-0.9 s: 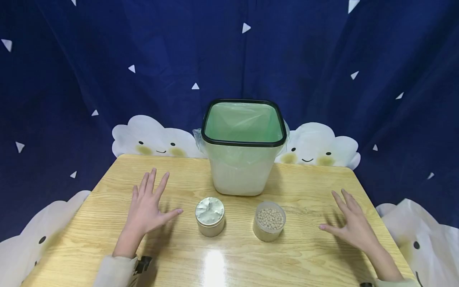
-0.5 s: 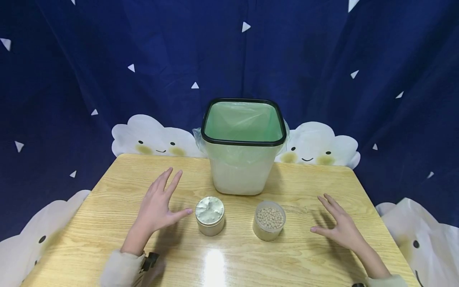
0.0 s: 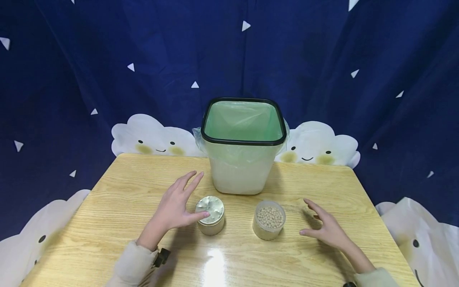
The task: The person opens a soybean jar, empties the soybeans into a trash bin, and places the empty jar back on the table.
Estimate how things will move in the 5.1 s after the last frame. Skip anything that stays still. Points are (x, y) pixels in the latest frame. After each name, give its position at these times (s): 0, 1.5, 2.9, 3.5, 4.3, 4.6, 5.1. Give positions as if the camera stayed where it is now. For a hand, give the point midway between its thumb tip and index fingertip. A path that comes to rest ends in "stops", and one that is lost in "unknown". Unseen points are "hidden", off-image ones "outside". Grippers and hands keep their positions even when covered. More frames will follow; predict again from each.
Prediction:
clear plastic soybean jar: (269, 222) (268, 223) (283, 218) stops
left hand: (208, 192) (250, 192) (276, 211) (280, 220) (279, 207) (275, 212) (276, 212)
right hand: (303, 214) (274, 218) (281, 217) stops

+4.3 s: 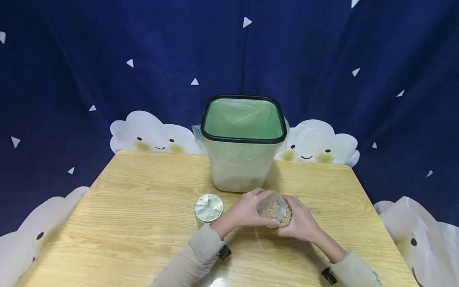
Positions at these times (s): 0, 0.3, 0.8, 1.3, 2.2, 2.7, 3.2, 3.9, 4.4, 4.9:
clear plastic soybean jar: (279, 213) (280, 215) (281, 216) (281, 216) (281, 216) (281, 216) (282, 219) (282, 217) (286, 215) (304, 211)
left hand: (278, 206) (275, 211) (276, 210) (277, 213) (278, 212) (277, 212) (277, 217) (278, 216) (273, 206) (268, 210)
right hand: (278, 212) (278, 214) (279, 215) (278, 214) (279, 214) (279, 215) (278, 216) (279, 216) (283, 215) (305, 213)

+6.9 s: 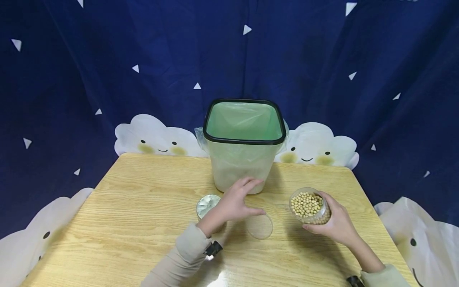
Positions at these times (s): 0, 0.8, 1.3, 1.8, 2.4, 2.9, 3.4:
clear plastic soybean jar: (309, 207) (310, 206) (310, 204) (311, 197) (315, 174) (318, 151) (318, 119)
left hand: (266, 196) (251, 168) (228, 138) (216, 126) stops

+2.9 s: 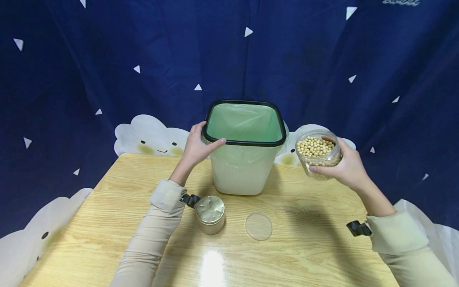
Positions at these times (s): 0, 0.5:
clear plastic soybean jar: (318, 153) (319, 121)
right hand: (318, 152) (318, 121)

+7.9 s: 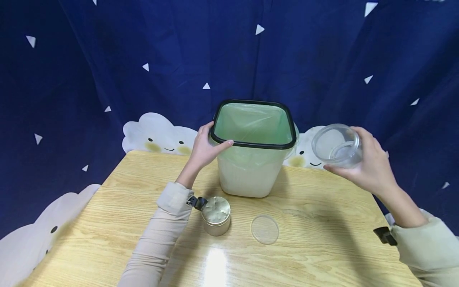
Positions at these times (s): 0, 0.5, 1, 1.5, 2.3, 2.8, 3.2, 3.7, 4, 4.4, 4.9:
clear plastic soybean jar: (338, 147) (336, 166) (322, 186) (309, 200) (303, 215) stops
right hand: (341, 149) (339, 167) (323, 185) (312, 196) (305, 212) (315, 207) (311, 196) (288, 192) (276, 195) (258, 201) (236, 208)

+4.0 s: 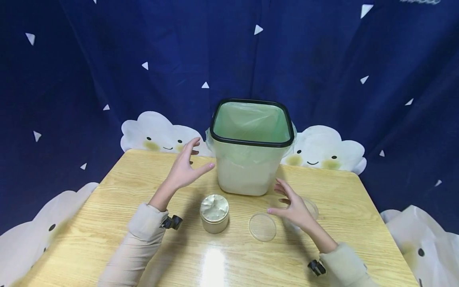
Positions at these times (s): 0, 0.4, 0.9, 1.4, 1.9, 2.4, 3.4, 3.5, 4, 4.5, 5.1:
small clear soybean jar: (215, 226) (215, 226) (215, 226) (215, 226) (214, 225) (217, 222) (221, 211) (221, 210) (224, 210) (225, 210) (226, 214)
left hand: (208, 150) (199, 161) (192, 170) (191, 182) (191, 186) (200, 191) (213, 206) (213, 203) (212, 204) (214, 207) (213, 210)
right hand: (274, 193) (256, 199) (234, 206) (221, 210) (216, 211) (214, 208) (213, 208) (213, 207) (216, 208) (217, 209) (217, 212)

